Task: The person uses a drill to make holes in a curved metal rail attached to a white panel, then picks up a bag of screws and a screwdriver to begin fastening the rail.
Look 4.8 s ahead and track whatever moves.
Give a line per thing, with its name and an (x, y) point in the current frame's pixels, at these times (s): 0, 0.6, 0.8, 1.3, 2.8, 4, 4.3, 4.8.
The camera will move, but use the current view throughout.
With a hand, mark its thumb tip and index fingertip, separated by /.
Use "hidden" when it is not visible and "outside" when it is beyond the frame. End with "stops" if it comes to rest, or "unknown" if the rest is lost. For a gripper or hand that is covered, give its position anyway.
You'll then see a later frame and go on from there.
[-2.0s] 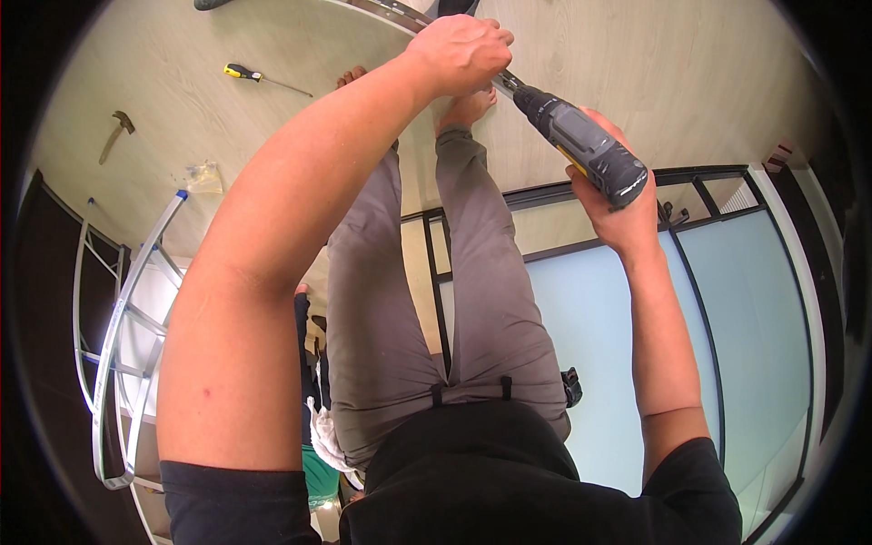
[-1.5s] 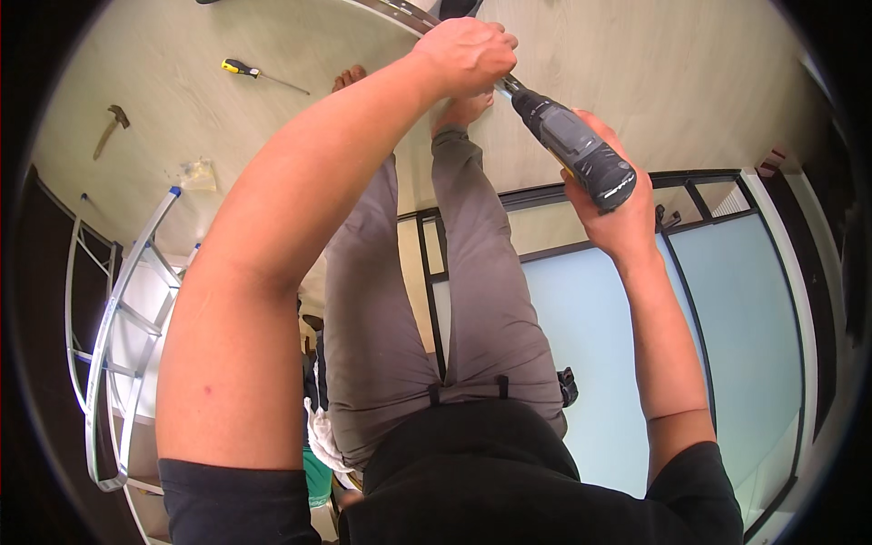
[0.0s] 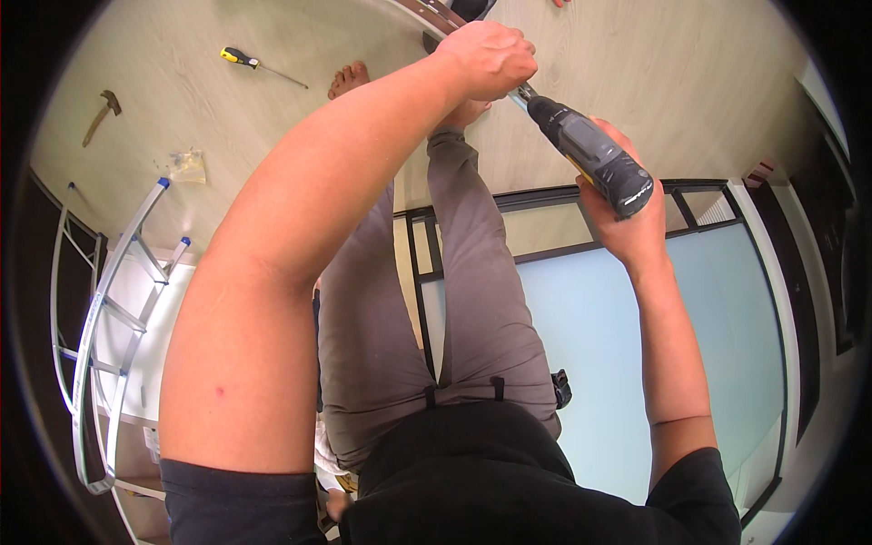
black and yellow cordless drill: (591, 154) (591, 155) (590, 155) (593, 154) (574, 161) (573, 219) (564, 209) (531, 95)
white panel with metal rail: (425, 14) (422, 12) (422, 11) (424, 14) (390, 3) outside outside outside
left hand: (510, 74)/(501, 73) (505, 75)/(499, 76) (507, 74)/(500, 74) (508, 75)/(499, 74) (481, 69)/(479, 65) (484, 96)/(480, 77) (494, 95)/(489, 78) (490, 95)/(489, 79)
right hand: (585, 180)/(594, 122) (585, 181)/(593, 124) (586, 181)/(595, 124) (586, 182)/(594, 123) (571, 191)/(587, 131) (567, 239)/(590, 207) (551, 226)/(578, 201) (517, 113)/(558, 97)

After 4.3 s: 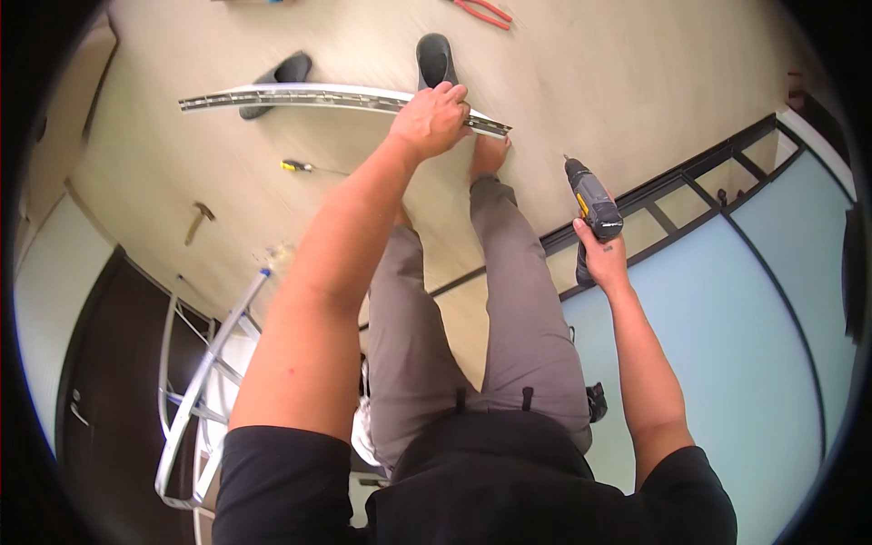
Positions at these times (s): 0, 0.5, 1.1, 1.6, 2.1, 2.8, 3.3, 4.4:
black and yellow cordless drill: (594, 207) (534, 120) (506, 101) (508, 96) (498, 126) stops
white panel with metal rail: (354, 97) (347, 99) (385, 96) (361, 96) (344, 90) (349, 88) (361, 92) (364, 95)
left hand: (468, 131)/(457, 120) (464, 133)/(457, 121) (457, 126)/(452, 110) (462, 125)/(454, 108) (458, 109)/(449, 96) (457, 88)/(445, 76) (461, 96)/(445, 80) (465, 91)/(467, 74)
right hand: (574, 224)/(594, 191) (528, 141)/(554, 109) (509, 122)/(524, 92) (510, 117)/(526, 95) (541, 55)/(546, 45) (471, 98)/(467, 90) (493, 97)/(492, 91) (499, 99)/(495, 81)

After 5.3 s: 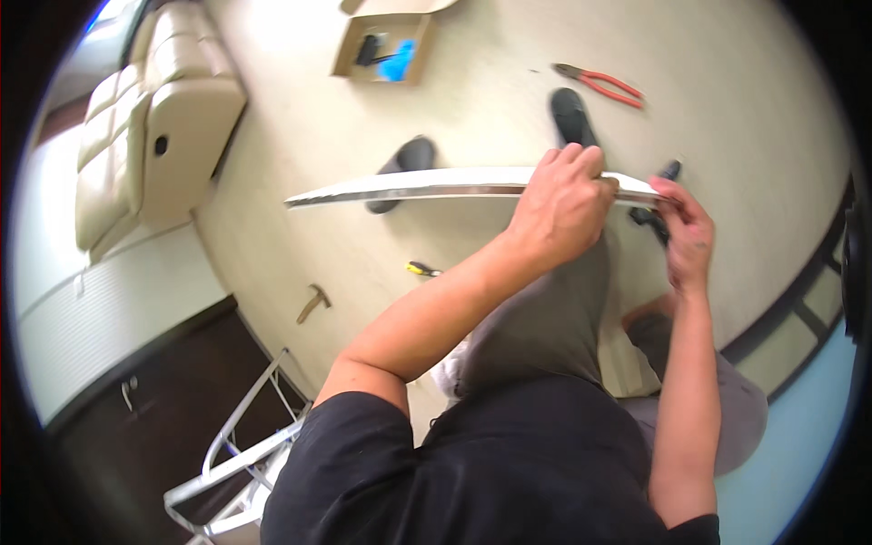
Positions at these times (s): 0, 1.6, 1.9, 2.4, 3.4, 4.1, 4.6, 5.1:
white panel with metal rail: (470, 183) (493, 188) (500, 186) (506, 184) (522, 189) (527, 196) (526, 199) (519, 190)
left hand: (601, 196)/(601, 192) (451, 213)/(448, 195) (516, 211)/(503, 194) (516, 210)/(501, 194) (528, 209)/(522, 195) (629, 210)/(629, 205) stops
right hand: (657, 197)/(652, 187) (659, 213)/(654, 199) (655, 213)/(649, 199) (656, 214)/(649, 202) (651, 209)/(655, 205) (657, 216)/(658, 183) (674, 179)/(665, 170) (652, 220)/(642, 199)

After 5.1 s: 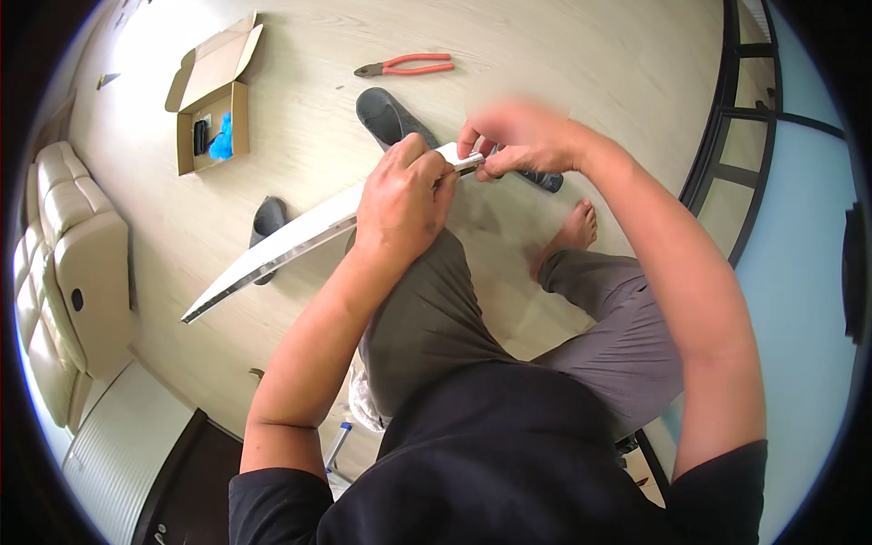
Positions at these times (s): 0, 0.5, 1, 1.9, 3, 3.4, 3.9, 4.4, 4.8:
white panel with metal rail: (332, 215) (335, 215) (331, 218) (302, 232) (289, 248) (293, 246) (293, 250) (346, 216) (331, 225)
left hand: (451, 178)/(443, 173) (454, 179)/(446, 174) (451, 175)/(446, 172) (427, 194)/(417, 198) (202, 321)/(193, 321) (202, 321)/(193, 320) (202, 324)/(184, 324) (246, 281)/(217, 265) (447, 211)/(442, 189)
right hand: (486, 174)/(468, 158) (481, 174)/(471, 159) (470, 171)/(472, 159) (488, 166)/(485, 155) (508, 171)/(503, 160) (511, 171)/(503, 158) (511, 175)/(501, 162) (487, 180)/(481, 167) (482, 182)/(476, 169)

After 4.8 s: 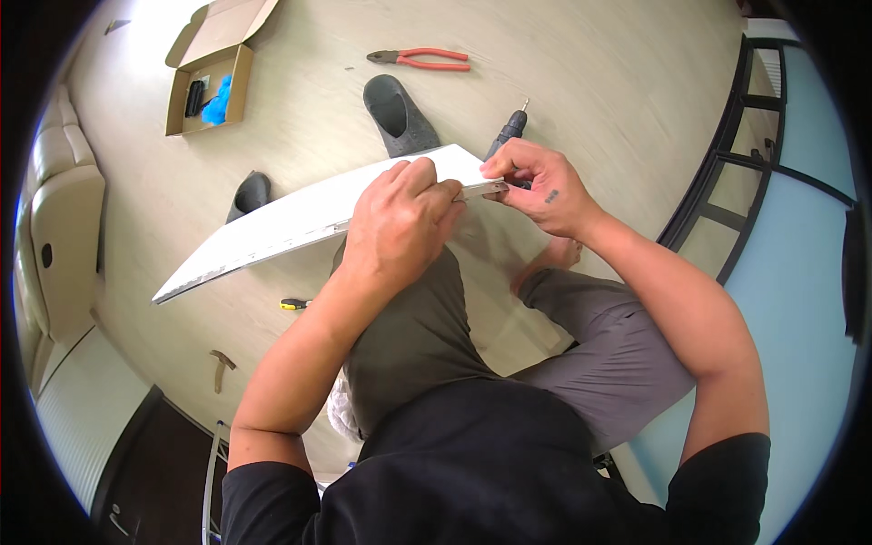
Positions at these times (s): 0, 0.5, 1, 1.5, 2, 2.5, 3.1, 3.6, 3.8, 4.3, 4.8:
white panel with metal rail: (330, 210) (340, 207) (325, 204) (330, 178) (359, 144) (401, 120) (370, 139) (397, 111) (396, 104) (392, 142) (324, 193)
clear plastic bag of screws: (318, 404) (318, 404) (318, 404) (318, 404) (323, 394) (324, 402) (337, 384) (335, 369) (340, 365) (350, 372) (311, 374)
left hand: (456, 213)/(456, 190) (462, 201)/(460, 188) (295, 322)/(303, 291) (345, 349)/(346, 348) (311, 386)/(299, 390) (293, 401)/(291, 407) (315, 397)/(316, 397) (319, 388)/(312, 394) (328, 390)/(321, 397) (323, 397)/(325, 399) (247, 345)/(248, 345)
right hand: (492, 189)/(489, 176) (497, 189)/(492, 178) (533, 165)/(522, 153) (557, 147)/(546, 139) (578, 112)/(567, 107) (592, 123)/(581, 112) (577, 121)/(569, 110) (600, 104)/(591, 94) (602, 96)/(591, 87) (568, 115)/(559, 108) (520, 151)/(516, 142)

